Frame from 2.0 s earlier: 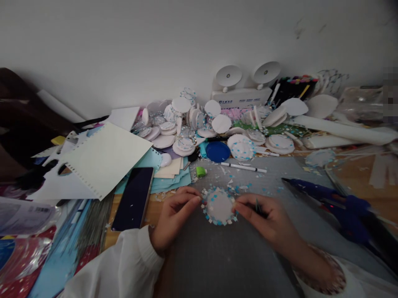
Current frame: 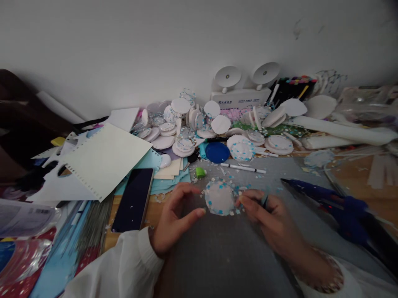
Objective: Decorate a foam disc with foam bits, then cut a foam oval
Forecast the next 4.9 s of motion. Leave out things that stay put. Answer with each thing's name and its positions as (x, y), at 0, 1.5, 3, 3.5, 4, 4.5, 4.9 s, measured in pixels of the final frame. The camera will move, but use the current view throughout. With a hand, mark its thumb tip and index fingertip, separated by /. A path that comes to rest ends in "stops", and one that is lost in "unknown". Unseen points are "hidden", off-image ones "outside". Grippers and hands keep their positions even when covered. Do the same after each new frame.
white foam disc decorated with blue bits: (220, 199) (212, 217) (213, 107) (221, 121) stops
teal tweezers: (264, 201) (238, 205) (241, 200) (263, 216) (287, 233) (256, 204) (254, 202)
cream perforated paper sheet: (108, 159) (108, 159) (108, 159) (108, 159) (108, 159) (103, 156) (87, 146)
left hand: (204, 212)/(201, 194) (216, 247)/(212, 198) (223, 102)/(217, 95) (198, 166)/(198, 150) unknown
right hand: (241, 199)/(237, 208) (220, 203)/(222, 211) (230, 197)/(227, 212) (237, 193)/(230, 210) (269, 224)/(257, 219) (261, 214)/(255, 200) (261, 215)/(254, 204)

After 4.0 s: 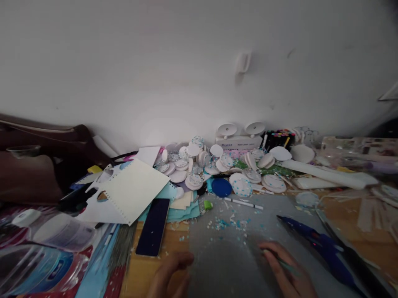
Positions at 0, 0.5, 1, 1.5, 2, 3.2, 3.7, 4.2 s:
teal tweezers: (281, 262) (258, 237) stops
cream perforated paper sheet: (135, 189) (137, 185) (134, 180) (168, 151) (185, 164) (180, 150) (190, 164) (190, 164)
white foam sheet with round holes: (96, 207) (96, 207) (96, 207) (96, 207) (96, 207) (96, 207) (96, 207) (121, 184)
right hand: (266, 253)/(258, 250) (262, 246)/(257, 232) (263, 248)/(257, 237) stops

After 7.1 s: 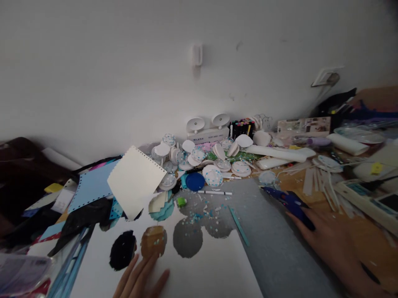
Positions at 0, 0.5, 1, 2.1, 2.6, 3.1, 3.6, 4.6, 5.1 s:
white foam sheet with round holes: hidden (172, 268) (172, 270) (173, 268) (164, 260) stops
white marker pen: (215, 193) (215, 193) (215, 193) (238, 225) (255, 293) (251, 238) (249, 205) (247, 208) (240, 210)

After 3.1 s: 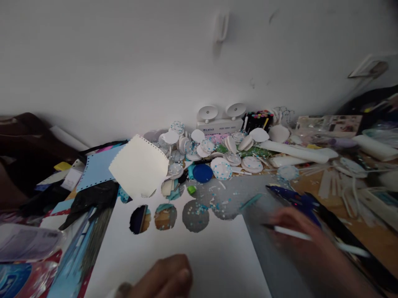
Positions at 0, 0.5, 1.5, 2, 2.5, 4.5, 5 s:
white marker pen: (264, 237) (262, 203) (258, 205) (247, 205) (244, 208) (237, 224) (238, 226)
left hand: (186, 270)/(181, 292) (237, 274)/(229, 269) unknown

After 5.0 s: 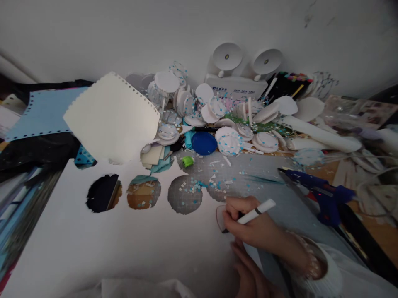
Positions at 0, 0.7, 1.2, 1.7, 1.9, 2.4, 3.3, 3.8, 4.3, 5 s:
white marker pen: (251, 216) (251, 215) (253, 211) (257, 202) (259, 198) (263, 195) (261, 192) (255, 202) (261, 195) (254, 204)
right hand: (226, 213)/(241, 223) (231, 221)/(244, 224) (241, 222)/(249, 223) (245, 213)/(254, 214) (245, 207)/(256, 210) (243, 198)/(256, 204) (240, 189)/(254, 199) (231, 188)/(247, 203) (236, 184)/(253, 195) (232, 193)/(250, 205)

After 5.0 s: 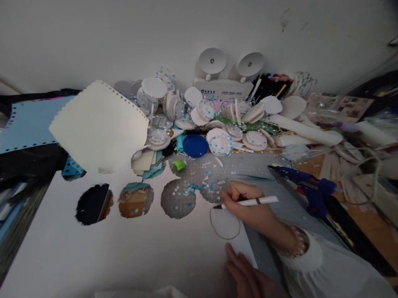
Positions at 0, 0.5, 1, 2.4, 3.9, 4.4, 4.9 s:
white marker pen: (247, 203) (248, 203) (263, 181) outside (230, 166) stops
long black cutting tool: (349, 226) (349, 226) (349, 226) (349, 226) (350, 221) outside outside
left hand: (236, 228)/(238, 264) (235, 225)/(230, 241) (266, 282)/(245, 268) unknown
right hand: (224, 194)/(241, 204) (225, 194)/(242, 204) (245, 169)/(257, 182) unknown

